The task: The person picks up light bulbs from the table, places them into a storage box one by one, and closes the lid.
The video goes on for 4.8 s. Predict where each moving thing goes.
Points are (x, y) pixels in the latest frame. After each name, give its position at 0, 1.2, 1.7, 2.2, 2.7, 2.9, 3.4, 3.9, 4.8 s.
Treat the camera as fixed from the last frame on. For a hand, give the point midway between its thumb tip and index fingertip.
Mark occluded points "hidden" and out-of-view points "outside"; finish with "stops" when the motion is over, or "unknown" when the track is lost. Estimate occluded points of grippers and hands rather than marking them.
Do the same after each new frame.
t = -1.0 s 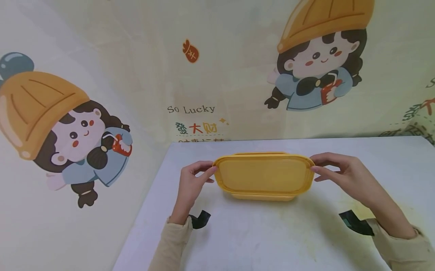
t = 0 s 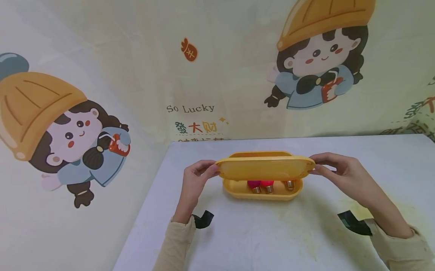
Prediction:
left hand: (217, 165) (223, 171) stops
right hand: (313, 165) (311, 164) (310, 163) (306, 165) (304, 167) (303, 168) (300, 170) (300, 171) unknown

